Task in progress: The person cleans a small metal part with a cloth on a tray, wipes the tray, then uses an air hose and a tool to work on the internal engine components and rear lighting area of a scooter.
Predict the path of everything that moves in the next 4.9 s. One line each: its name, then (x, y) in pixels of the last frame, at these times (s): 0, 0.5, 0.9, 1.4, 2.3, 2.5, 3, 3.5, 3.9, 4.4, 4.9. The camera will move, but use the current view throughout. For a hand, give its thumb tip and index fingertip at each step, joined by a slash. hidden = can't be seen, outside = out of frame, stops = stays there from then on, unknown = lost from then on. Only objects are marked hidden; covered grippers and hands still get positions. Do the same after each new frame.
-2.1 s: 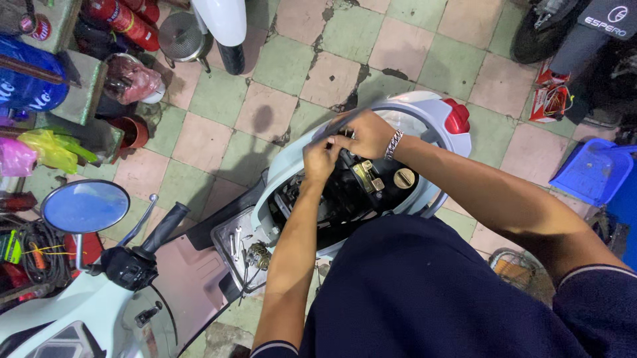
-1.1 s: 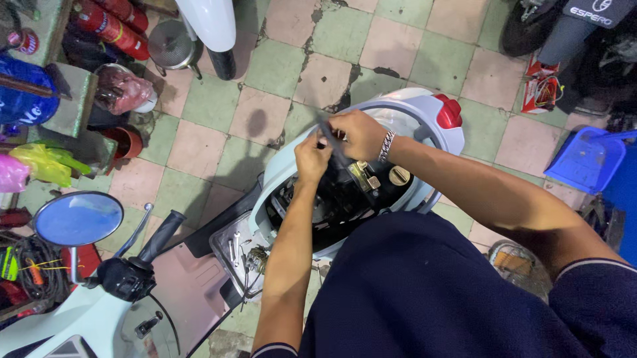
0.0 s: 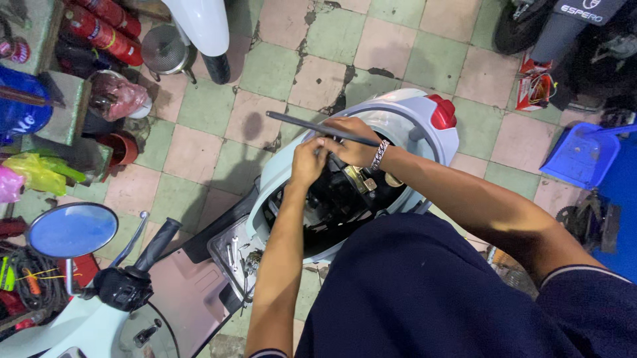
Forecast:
black T-handle socket wrench: (324, 130) (324, 124) (322, 133) (326, 132) (303, 209) (297, 231) (297, 240) (387, 146) (433, 110) (547, 42) (532, 37)
left hand: (327, 147)/(328, 139) (326, 142)/(325, 136) (328, 141)/(327, 140) (332, 143)/(324, 139) (261, 258)/(260, 258) (258, 256)/(258, 255) (301, 269)/(302, 268) (344, 249)/(339, 251) (393, 229)/(378, 231) (448, 119)/(450, 116) (453, 105)/(458, 103)
right hand: (321, 142)/(320, 132) (324, 140)/(321, 132) (321, 143)/(322, 134) (326, 143)/(323, 134) (284, 220)/(285, 223) (283, 242)/(286, 243) (288, 243)/(289, 242) (382, 147)/(388, 146) (436, 104)/(441, 111) (570, 12)/(581, 31) (535, 35)/(556, 37)

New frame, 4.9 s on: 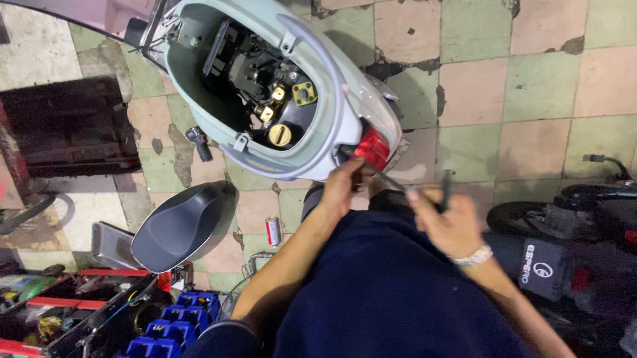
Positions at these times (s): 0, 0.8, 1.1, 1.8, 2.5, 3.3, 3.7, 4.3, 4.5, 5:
black T-handle socket wrench: (413, 194) (374, 194) (373, 190) (406, 187) (430, 174) (405, 175) (396, 173) (391, 206) (393, 190) (377, 201)
left hand: (359, 160)/(365, 165) (355, 159)/(362, 163) (350, 182)/(351, 172) (407, 232)/(399, 234) (386, 236)/(381, 222) (385, 221)/(361, 190) (372, 178)/(364, 162) (382, 188)/(375, 171) (368, 175)/(364, 165) (386, 192)/(381, 177)
right hand: (413, 195)/(418, 216) (363, 199)/(376, 200) (384, 198)/(388, 169) (409, 194)/(395, 176) (425, 164)/(416, 167) (402, 171)/(389, 154) (411, 235)/(406, 207) (407, 255)/(394, 241) (406, 230)/(405, 211) (390, 247)/(385, 232)

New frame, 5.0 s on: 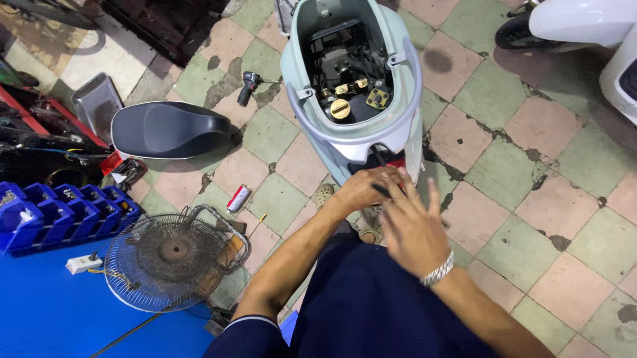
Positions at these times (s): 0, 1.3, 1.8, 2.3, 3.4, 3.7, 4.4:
black T-handle socket wrench: (390, 191) (392, 196) (388, 191) (398, 199) (389, 198) (402, 206) (389, 208)
left hand: (393, 198)/(399, 184) (381, 175)/(385, 162) (381, 173)/(388, 158) (381, 173)/(393, 159) (378, 176)/(381, 167) (372, 157)/(376, 158) (369, 153)/(377, 154)
right hand: (385, 220)/(389, 206) (385, 176)/(388, 170) (385, 180)/(387, 173) (389, 178)/(391, 171) (385, 180)/(387, 174) (387, 177)/(389, 171) (380, 185)/(378, 171)

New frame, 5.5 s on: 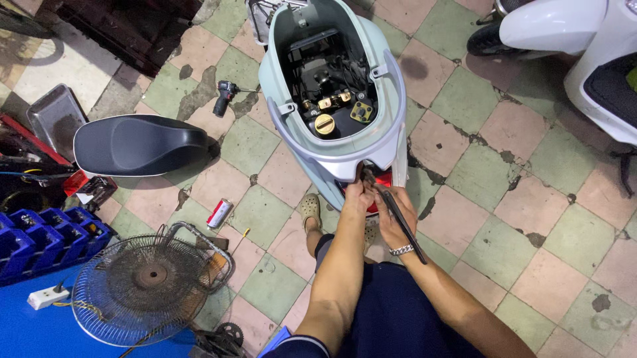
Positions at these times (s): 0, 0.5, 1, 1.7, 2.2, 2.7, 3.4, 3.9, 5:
black T-handle socket wrench: (394, 214) (410, 215) (444, 231) (298, 146) (278, 107) outside stops
silver U-shaped scooter grab rail: (356, 155) (356, 155) (356, 155) (356, 155) (356, 155) (356, 155) (356, 155) (374, 161) outside
left hand: (359, 161)/(363, 164) (357, 164)/(365, 164) (333, 195)/(342, 197) (252, 63)/(250, 65) (259, 38)/(262, 44) (247, 8)/(244, 18) (255, 37)/(255, 42) (263, 103)/(267, 106) outside
right hand: (377, 194)/(379, 185) (383, 191)/(385, 185) (401, 207)/(398, 205) (272, 62)/(270, 76) (253, 9)/(254, 24) (249, 1)/(263, 4) (258, 57)/(279, 57) (339, 159)/(361, 177) outside

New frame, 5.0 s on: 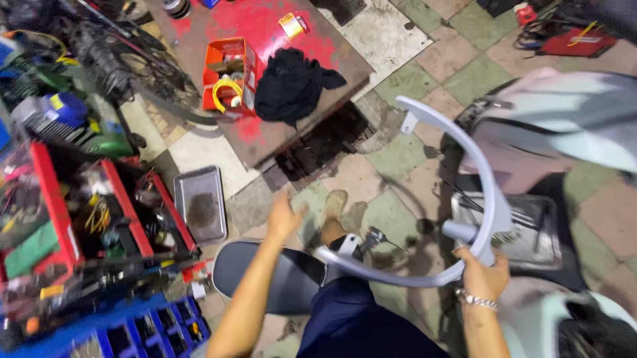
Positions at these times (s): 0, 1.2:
silver U-shaped scooter grab rail: (495, 221) (314, 53)
left hand: (311, 206)/(294, 188) (337, 122)/(341, 119)
right hand: (458, 247)/(483, 243) (343, 181)/(348, 184)

